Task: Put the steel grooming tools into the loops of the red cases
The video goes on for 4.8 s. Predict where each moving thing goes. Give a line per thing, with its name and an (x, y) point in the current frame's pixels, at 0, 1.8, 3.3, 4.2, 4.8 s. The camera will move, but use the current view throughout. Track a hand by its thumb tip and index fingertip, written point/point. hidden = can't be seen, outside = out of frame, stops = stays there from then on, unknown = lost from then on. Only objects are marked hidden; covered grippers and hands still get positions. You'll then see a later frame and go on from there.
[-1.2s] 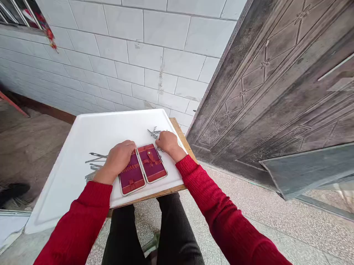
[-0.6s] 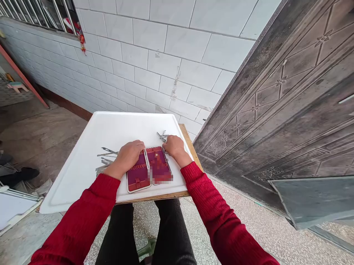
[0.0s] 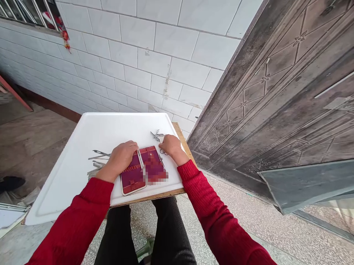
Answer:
slim steel manicure stick: hidden hidden (154, 151) (157, 157) (155, 158)

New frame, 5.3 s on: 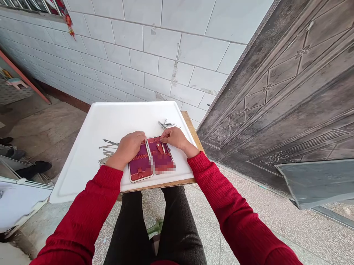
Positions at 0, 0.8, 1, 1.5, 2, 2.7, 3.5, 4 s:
right hand: (161, 140)/(162, 141) (175, 127)/(177, 131) (174, 128)/(178, 130) (175, 130)/(175, 133) (171, 129)/(171, 132) (177, 129)/(175, 131) (173, 132)/(179, 138) (178, 137)/(178, 140)

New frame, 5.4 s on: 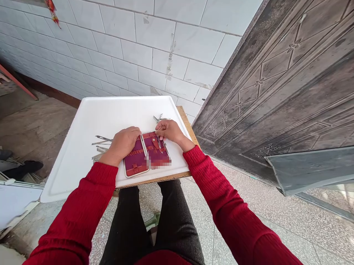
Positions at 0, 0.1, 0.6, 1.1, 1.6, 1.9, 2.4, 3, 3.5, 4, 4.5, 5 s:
thin steel pick: (166, 127) (166, 127) (166, 127) (166, 127) (166, 127) (166, 127) (166, 127) (164, 132) (164, 131) (160, 142) (160, 143) (161, 145)
right hand: (155, 134)/(157, 131) (155, 135)/(157, 132) (157, 135)/(158, 133) (159, 135)/(159, 137) (170, 122)/(169, 124) (168, 122)/(171, 127) (168, 125)/(169, 128) (164, 128)/(166, 130) (163, 127)/(167, 130) (159, 135)/(161, 138) (158, 135)/(160, 138) (157, 138)/(159, 141)

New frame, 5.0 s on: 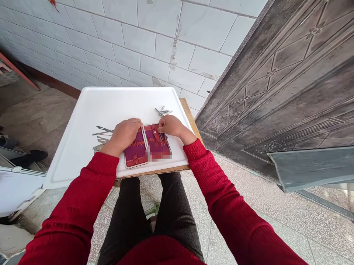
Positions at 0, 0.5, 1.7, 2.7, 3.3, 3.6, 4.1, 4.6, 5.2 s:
steel cuticle nippers: (162, 111) (162, 111) (162, 112) (163, 114) (161, 115) (161, 113) (156, 119) (157, 123) (155, 127)
left hand: (139, 127)/(142, 131) (139, 126)/(142, 130) (137, 127)/(142, 130) (139, 126)/(143, 129) (153, 132)/(158, 132) (156, 130)/(156, 134) stops
right hand: (159, 130)/(161, 133) (160, 122)/(165, 125) (167, 116)/(161, 111) (164, 116)/(161, 114) (160, 119)/(157, 107) (161, 119)/(158, 109) (155, 126)/(151, 115) (158, 125)/(156, 117) (157, 122)/(153, 115)

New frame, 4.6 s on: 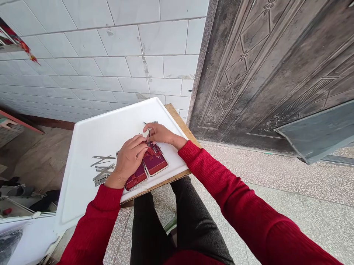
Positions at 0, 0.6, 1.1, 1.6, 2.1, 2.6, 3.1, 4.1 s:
steel cuticle nippers: (148, 138) (148, 142) (149, 143) (149, 144) (148, 150) stops
left hand: (147, 147)/(149, 150) (146, 148)/(148, 149) (146, 146)/(149, 149) (146, 145)/(148, 149) (137, 143)/(140, 145) (134, 143)/(136, 147) (133, 145)/(134, 151) (135, 146)/(137, 150)
right hand: (149, 141)/(145, 134) (148, 137)/(143, 132) (150, 137)/(143, 134) (150, 139)/(147, 139) (151, 138)/(149, 141) (157, 124)/(154, 126) (157, 123)/(156, 124) (156, 124)/(156, 123)

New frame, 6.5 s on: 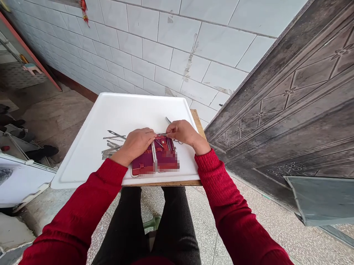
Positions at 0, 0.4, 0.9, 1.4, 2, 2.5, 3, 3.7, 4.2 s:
right hand: (168, 135)/(167, 137) (168, 135)/(167, 137) (168, 138)/(169, 137) (169, 136)/(169, 136) (165, 136)/(165, 137) (180, 122)/(177, 124) (184, 123)/(182, 125) (182, 135)/(183, 137) (179, 134)/(183, 132)

